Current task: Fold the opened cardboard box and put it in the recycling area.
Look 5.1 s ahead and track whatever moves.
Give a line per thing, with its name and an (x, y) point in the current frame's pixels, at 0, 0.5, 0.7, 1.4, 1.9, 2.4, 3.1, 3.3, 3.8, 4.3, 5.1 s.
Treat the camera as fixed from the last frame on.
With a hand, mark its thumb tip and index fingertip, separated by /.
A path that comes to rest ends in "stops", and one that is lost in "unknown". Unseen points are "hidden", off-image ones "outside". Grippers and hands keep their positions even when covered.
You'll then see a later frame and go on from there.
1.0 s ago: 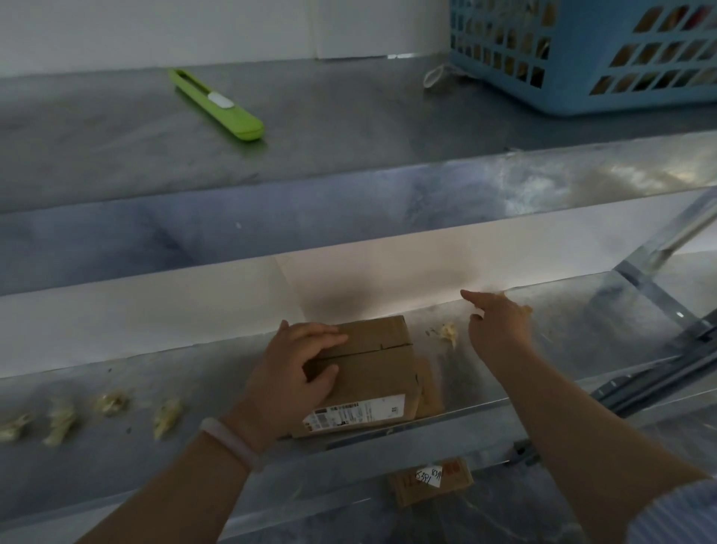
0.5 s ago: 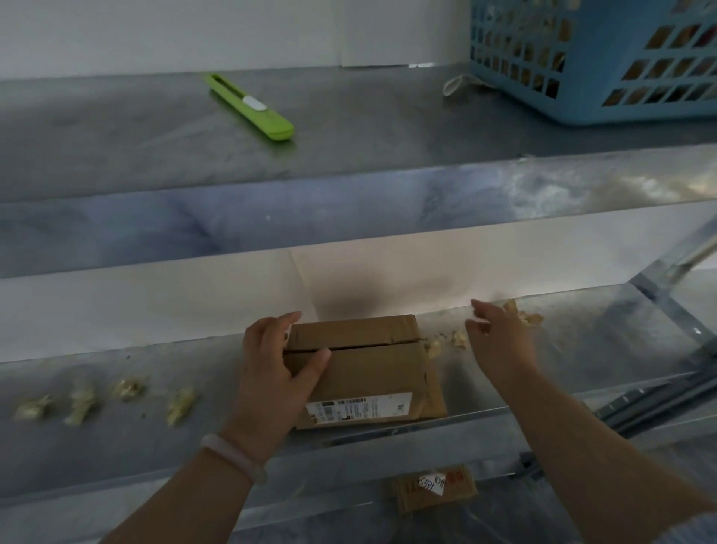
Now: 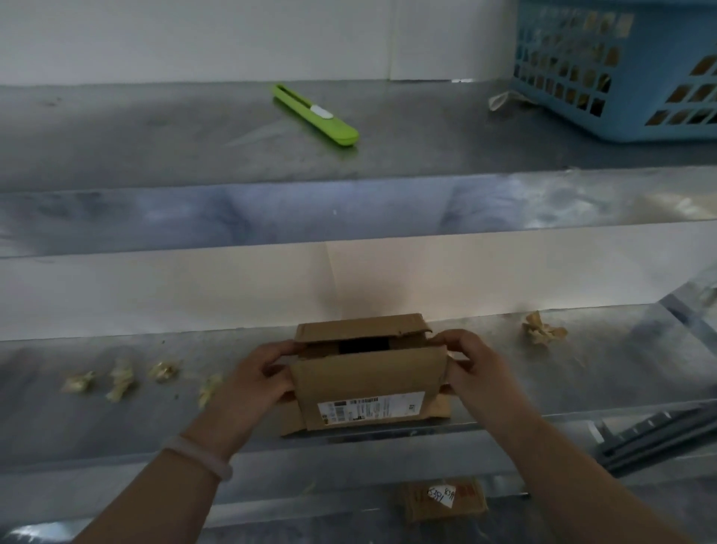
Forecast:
small brown cardboard box with white shipping label: (367, 375) (337, 381) (337, 380) (347, 380) (339, 395) (335, 396) (333, 454) (274, 469) outside outside outside
left hand: (307, 366)/(310, 343) (313, 393)/(289, 337) (323, 397)/(285, 334) (250, 437)/(305, 384) (307, 419)/(290, 373) (301, 411)/(293, 378) (276, 499)/(231, 491) (202, 531)/(149, 529) outside outside outside
right hand: (433, 361)/(424, 341) (361, 393)/(375, 334) (347, 395)/(372, 334) (411, 328)/(397, 327) (381, 403)/(402, 353) (381, 403)/(399, 361) (407, 443)/(422, 436) (359, 451)/(378, 444) outside/(29, 522) outside outside

